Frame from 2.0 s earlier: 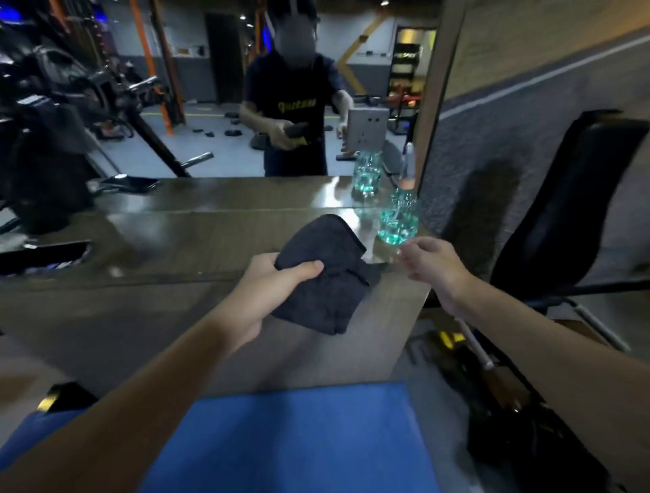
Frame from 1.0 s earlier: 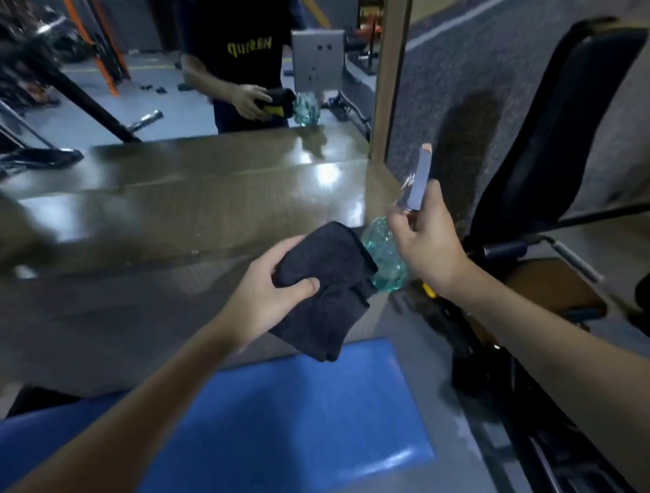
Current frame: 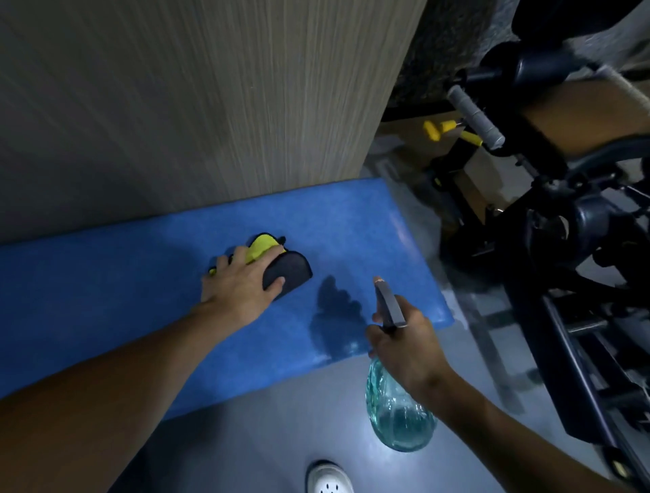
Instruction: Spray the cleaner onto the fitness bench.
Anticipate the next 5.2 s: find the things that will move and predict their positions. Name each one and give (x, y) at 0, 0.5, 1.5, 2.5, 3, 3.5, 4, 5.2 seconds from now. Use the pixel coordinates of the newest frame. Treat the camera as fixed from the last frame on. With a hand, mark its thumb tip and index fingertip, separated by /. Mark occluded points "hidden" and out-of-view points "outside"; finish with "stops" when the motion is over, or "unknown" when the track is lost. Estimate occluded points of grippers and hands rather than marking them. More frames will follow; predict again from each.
dark gray and yellow towel: (270, 268) (218, 297) outside outside outside outside outside hidden
clear green spray bottle: (396, 378) (369, 398) (89, 480) outside outside outside outside hidden
left hand: (283, 276)/(278, 244) (229, 315)/(212, 281) outside outside outside outside outside unknown
right hand: (373, 330)/(374, 318) (353, 336)/(359, 337) (94, 407)/(91, 392) outside outside outside outside outside

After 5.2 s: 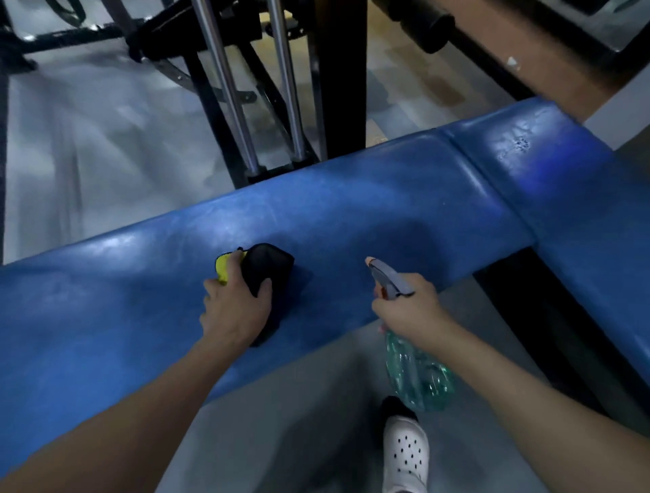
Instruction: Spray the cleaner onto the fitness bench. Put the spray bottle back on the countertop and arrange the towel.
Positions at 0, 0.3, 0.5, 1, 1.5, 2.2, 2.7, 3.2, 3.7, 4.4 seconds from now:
dark gray and yellow towel: (258, 280) (193, 308) (158, 323) (88, 358) outside outside outside outside outside hidden
clear green spray bottle: (411, 346) (360, 368) (328, 377) (248, 403) (147, 443) outside outside outside (156, 453) hidden
left hand: (268, 280)/(239, 254) (202, 308)/(169, 285) (164, 322)/(132, 299) (94, 355)/(59, 333) outside outside outside outside outside unknown
right hand: (384, 306)/(384, 308) (332, 320)/(332, 321) (304, 328)/(303, 330) (219, 365)/(224, 363) (110, 413)/(119, 406) outside outside outside (32, 308)/(116, 280) unknown

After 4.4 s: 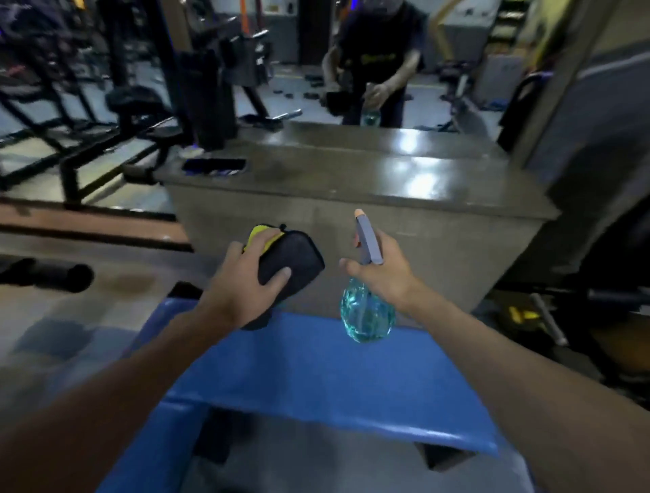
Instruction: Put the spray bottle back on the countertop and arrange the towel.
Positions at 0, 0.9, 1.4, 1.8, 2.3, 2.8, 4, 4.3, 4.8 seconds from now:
dark gray and yellow towel: (283, 264) (449, 157) (445, 165) (439, 164) (437, 174) (437, 169) (427, 158) (419, 175) (427, 165)
clear green spray bottle: (368, 290) (509, 158) (516, 157) stops
left hand: (287, 269)/(278, 231) (460, 151)/(468, 130) (457, 157)/(464, 142) (457, 155)/(465, 140) (433, 151)/(416, 148) (427, 155)/(431, 124) (413, 146)/(408, 125) (409, 166)/(413, 145) (410, 157)/(422, 142)
right hand: (341, 260)/(357, 252) (496, 131)/(517, 132) (491, 156)/(527, 144) (459, 164)/(460, 167) (457, 173)/(466, 180) (452, 172)/(456, 169) (444, 140)/(456, 135) (431, 165)/(439, 154) (448, 154)/(455, 148)

